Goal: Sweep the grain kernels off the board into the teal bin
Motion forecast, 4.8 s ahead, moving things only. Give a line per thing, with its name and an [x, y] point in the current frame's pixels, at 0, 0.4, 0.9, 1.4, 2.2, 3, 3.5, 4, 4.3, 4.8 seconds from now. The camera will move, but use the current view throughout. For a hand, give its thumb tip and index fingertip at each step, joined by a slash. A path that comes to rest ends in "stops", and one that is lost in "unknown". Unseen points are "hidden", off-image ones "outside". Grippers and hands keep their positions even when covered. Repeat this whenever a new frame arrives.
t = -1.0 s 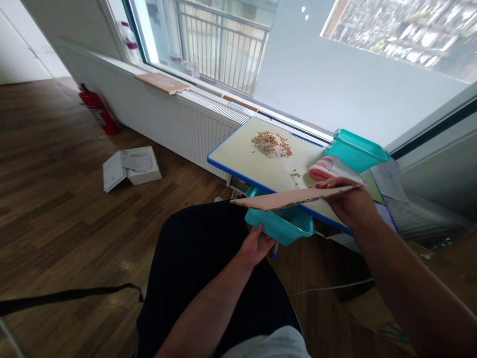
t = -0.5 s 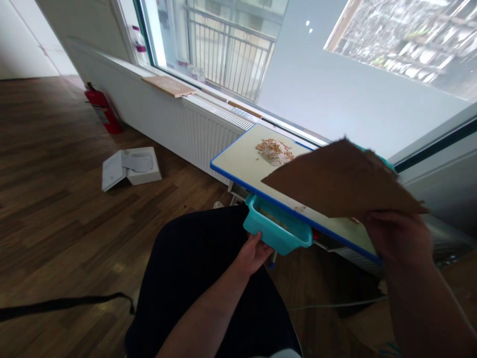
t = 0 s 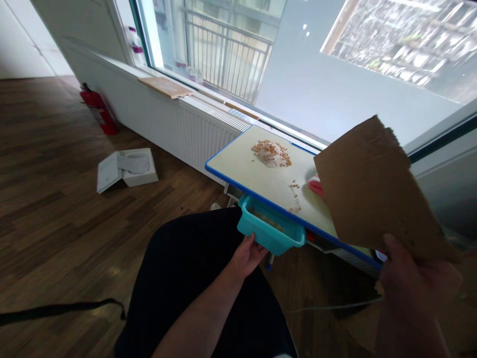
brown cardboard sheet: [337, 183] [338, 183] [324, 185] [323, 189] [315, 195] [305, 196] [299, 199] [250, 161] [226, 142] [238, 152]
teal plastic bin: [271, 225] [271, 226] [274, 227] [274, 226] [272, 224] [271, 224] [268, 223] [264, 221] [260, 220] [256, 219]
left hand: [255, 232]/[257, 226] [255, 232]/[257, 225] [256, 233]/[259, 227] [256, 234]/[259, 227] [255, 232]/[258, 226] [255, 232]/[256, 226] [254, 231]/[255, 226] [248, 228]/[251, 223] [244, 226]/[249, 218] [240, 227]/[243, 218]

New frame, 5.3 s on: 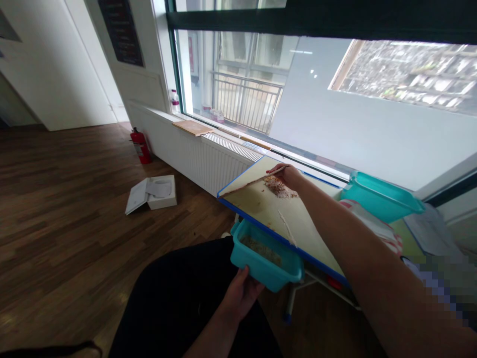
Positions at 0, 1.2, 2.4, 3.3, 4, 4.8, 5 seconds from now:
brown cardboard sheet: [252, 182] [263, 200] [267, 214] [275, 231] [274, 234] [280, 236] [279, 237]
teal plastic bin: [266, 256] [259, 247] [264, 256] [270, 264] [272, 265] [276, 262] [278, 264]
left hand: [248, 264]/[252, 253] [241, 257]/[247, 248] [246, 260]/[252, 251] [250, 264]/[256, 255] [252, 265]/[258, 257] [257, 269]/[262, 259] [260, 271]/[264, 262]
right hand: [275, 172]/[277, 168] [287, 183]/[289, 184] [296, 201]/[297, 202] [306, 213]/[307, 215] [309, 224]/[311, 225] [315, 233]/[313, 231] [318, 237]/[313, 233]

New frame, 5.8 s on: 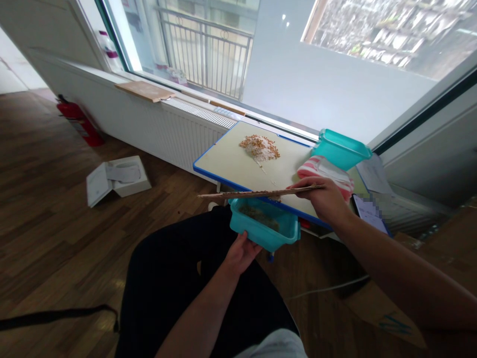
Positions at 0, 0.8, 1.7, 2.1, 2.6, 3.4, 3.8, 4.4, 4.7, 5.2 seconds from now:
brown cardboard sheet: [261, 193] [286, 183] [292, 185] [290, 195] [297, 193] [209, 117] [212, 135] [224, 151] [231, 169] [250, 202]
teal plastic bin: [265, 222] [264, 220] [264, 219] [264, 219] [263, 219] [249, 215] [252, 216] [251, 215] [251, 214] [262, 224]
left hand: [247, 229]/[251, 224] [246, 229]/[249, 222] [247, 229]/[249, 220] [248, 230]/[249, 223] [247, 229]/[249, 222] [229, 225]/[240, 219] [232, 226]/[239, 220] [233, 226]/[239, 217] [234, 225]/[240, 218] [239, 228]/[244, 224]
right hand: [295, 192]/[290, 187] [316, 195]/[313, 188] [325, 206]/[320, 197] [324, 216]/[318, 206] [329, 210]/[328, 200] [236, 122]/[232, 121] [237, 131]/[235, 129] [247, 143]/[245, 140] [262, 162]/[254, 159] [292, 188]/[280, 186]

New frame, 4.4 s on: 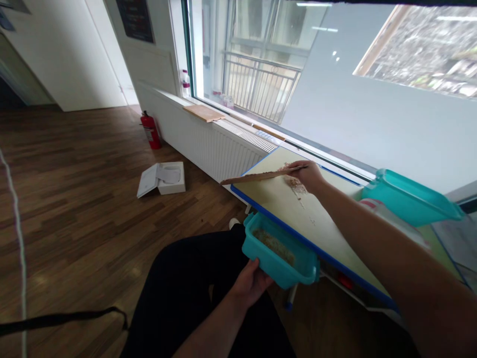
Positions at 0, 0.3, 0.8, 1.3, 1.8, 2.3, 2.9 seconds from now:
brown cardboard sheet: [262, 176] [269, 197] [286, 241] [357, 204] [380, 238] [369, 236] [375, 263]
teal plastic bin: [279, 251] [279, 250] [292, 266] [289, 261] [289, 261] [285, 256] [294, 265]
left hand: [258, 258]/[265, 248] [259, 258]/[265, 250] [264, 263]/[270, 259] [269, 265]/[275, 256] [270, 267]/[274, 256] [267, 263]/[269, 251] [273, 271]/[278, 260]
right hand: [289, 173]/[286, 169] [304, 197]/[295, 192] [343, 240]/[326, 233] [393, 246]/[387, 243] [425, 279]/[415, 267] [422, 277]/[407, 262] [429, 313]/[416, 296]

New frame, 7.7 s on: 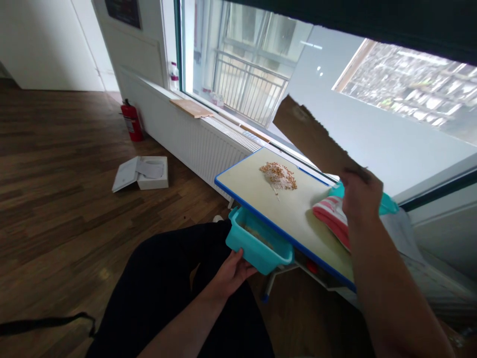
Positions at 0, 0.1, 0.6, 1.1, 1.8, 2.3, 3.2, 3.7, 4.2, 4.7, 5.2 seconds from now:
brown cardboard sheet: [317, 142] [310, 136] [300, 174] [299, 180] [293, 180] [291, 181] [291, 184] [291, 186] [292, 189] [293, 189] [264, 173]
teal plastic bin: [259, 241] [258, 241] [252, 236] [246, 242] [249, 245] [249, 245] [244, 237] [239, 227] [239, 226] [242, 227] [246, 228]
pile of grain kernels: [278, 176] [278, 176] [278, 176] [278, 176] [278, 176] [278, 176] [278, 176] [278, 177] [278, 180] [278, 181] [276, 188]
left hand: [242, 248]/[246, 238] [241, 247]/[245, 237] [235, 246]/[240, 234] [228, 245]/[236, 245] [231, 248]/[237, 246] [232, 248]/[238, 242] [226, 242]/[234, 239] [219, 232]/[230, 230] [219, 231]/[229, 228] [221, 233]/[230, 229] [225, 233]/[233, 227]
right hand: [341, 172]/[345, 168] [331, 161]/[339, 156] [323, 184]/[327, 179] [320, 193]/[321, 189] [316, 190]/[314, 185] [313, 189]/[312, 186] [312, 191]/[311, 186] [311, 192]/[310, 187] [311, 193]/[311, 189] [311, 194]/[315, 190] unknown

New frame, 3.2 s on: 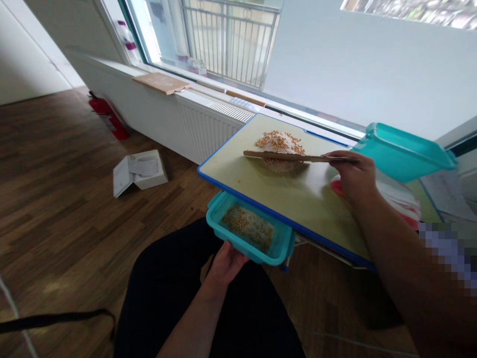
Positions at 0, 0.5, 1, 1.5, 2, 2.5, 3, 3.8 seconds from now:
brown cardboard sheet: [298, 157] [299, 160] [301, 163] [302, 164] [260, 150] [221, 136] [234, 161] [251, 171]
teal plastic bin: [250, 229] [242, 220] [241, 218] [245, 219] [249, 220] [236, 217] [241, 218] [252, 223]
pile of grain kernels: [280, 149] [280, 151] [281, 154] [280, 156] [279, 165] stops
left hand: [230, 238]/[239, 233] [219, 231]/[232, 225] [218, 229]/[230, 223] [221, 231]/[232, 223] [226, 231]/[235, 220] [215, 227]/[226, 217] [218, 230]/[228, 222] [229, 234]/[241, 228]

